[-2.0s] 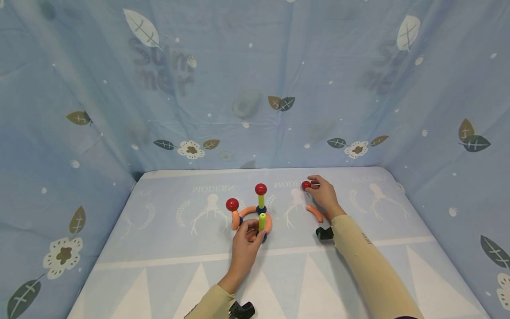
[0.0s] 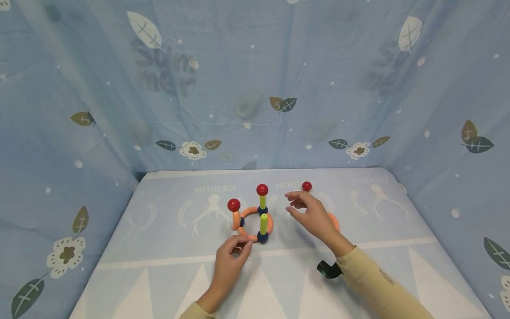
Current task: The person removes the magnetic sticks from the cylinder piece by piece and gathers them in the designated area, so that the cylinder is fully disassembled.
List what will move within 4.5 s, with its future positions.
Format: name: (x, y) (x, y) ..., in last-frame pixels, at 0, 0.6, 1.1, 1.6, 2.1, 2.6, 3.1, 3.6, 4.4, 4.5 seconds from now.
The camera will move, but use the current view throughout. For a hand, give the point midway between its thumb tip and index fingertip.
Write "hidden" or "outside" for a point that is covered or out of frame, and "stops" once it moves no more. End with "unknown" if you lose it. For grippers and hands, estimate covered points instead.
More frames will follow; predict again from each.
curved orange magnetic stick: (237, 221) (237, 221) (237, 221) (237, 221) (235, 219) (233, 218) (232, 217) (231, 217) (229, 217) (226, 217)
left hand: (250, 242) (222, 229) (227, 222) (232, 222) (231, 222) (229, 221) (229, 219) (228, 218) (227, 217) (224, 216)
right hand: (284, 203) (272, 211) (254, 210) (237, 206) (229, 206) stops

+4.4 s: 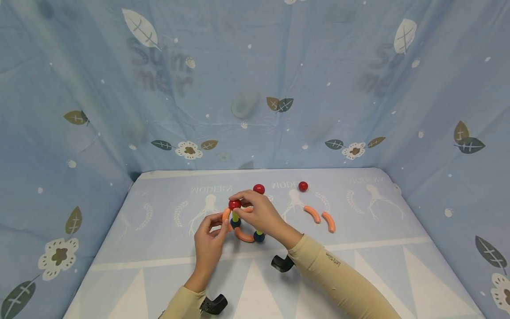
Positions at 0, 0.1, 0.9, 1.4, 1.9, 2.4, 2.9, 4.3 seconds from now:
curved orange magnetic stick: (226, 217) (223, 217) (213, 217) (207, 220) (200, 221) (198, 220) stops
left hand: (223, 218) (221, 217) (211, 215) (203, 216) (198, 218) (194, 219) (193, 218) (232, 211)

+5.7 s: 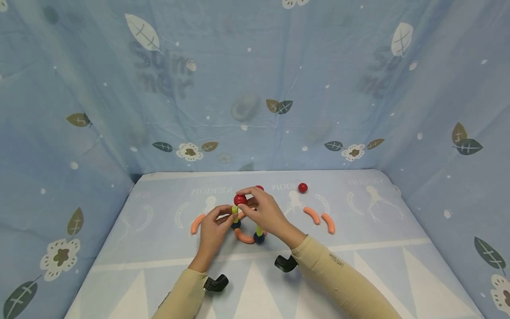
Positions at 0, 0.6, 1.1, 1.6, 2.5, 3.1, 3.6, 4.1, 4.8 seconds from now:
red magnetic ball: (240, 200) (268, 199) (296, 194) (312, 191) stops
left hand: (234, 211) (232, 211) (232, 210) (232, 210) (232, 210) (232, 211) (231, 212) (227, 216) (239, 232)
right hand: (236, 201) (264, 200) (292, 194) (309, 191) (313, 191) (314, 191) (308, 195) (294, 204) (278, 219)

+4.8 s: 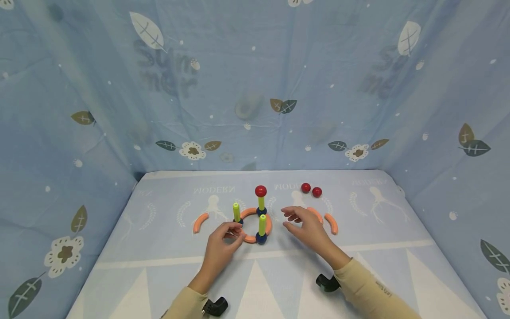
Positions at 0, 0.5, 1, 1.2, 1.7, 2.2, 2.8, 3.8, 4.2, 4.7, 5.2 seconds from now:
straight lime-green magnetic stick: (262, 225) (262, 225) (262, 225) (262, 225) (263, 225) (262, 225) (264, 224) (267, 219) (274, 217) (284, 219) (295, 222)
left hand: (242, 231) (255, 237) stops
right hand: (280, 219) (270, 224) (261, 227) (260, 227) (259, 228) (260, 228) (261, 228) (264, 221) (271, 220) (281, 218) (292, 218)

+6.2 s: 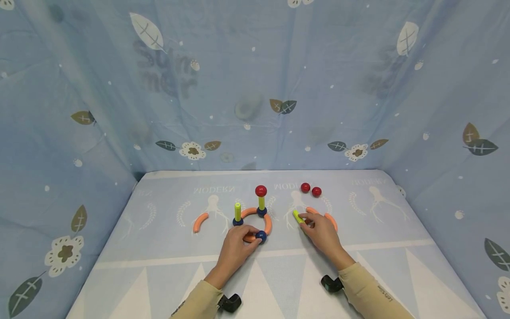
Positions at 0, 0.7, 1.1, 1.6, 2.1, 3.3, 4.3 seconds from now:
left hand: (258, 237) (259, 237) (258, 237) (255, 235) (248, 234) (234, 211) (236, 208)
right hand: (297, 221) (298, 221) (297, 220) (292, 221) (284, 222) (246, 223) (237, 220)

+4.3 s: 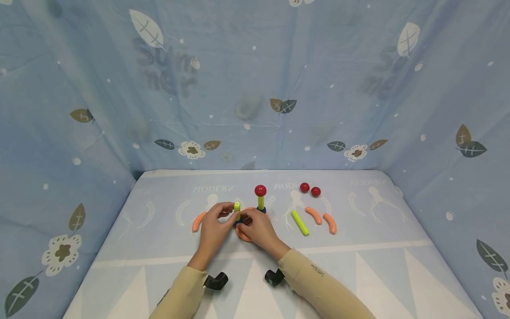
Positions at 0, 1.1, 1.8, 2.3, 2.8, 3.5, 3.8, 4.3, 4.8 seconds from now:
straight lime-green magnetic stick: (237, 211) (235, 212) (234, 211) (233, 211) (222, 202) (220, 209) (216, 214) (211, 215) (208, 215)
left hand: (235, 209) (233, 209) (231, 209) (229, 209) (218, 200) (214, 202) (211, 206) (207, 207) (202, 205)

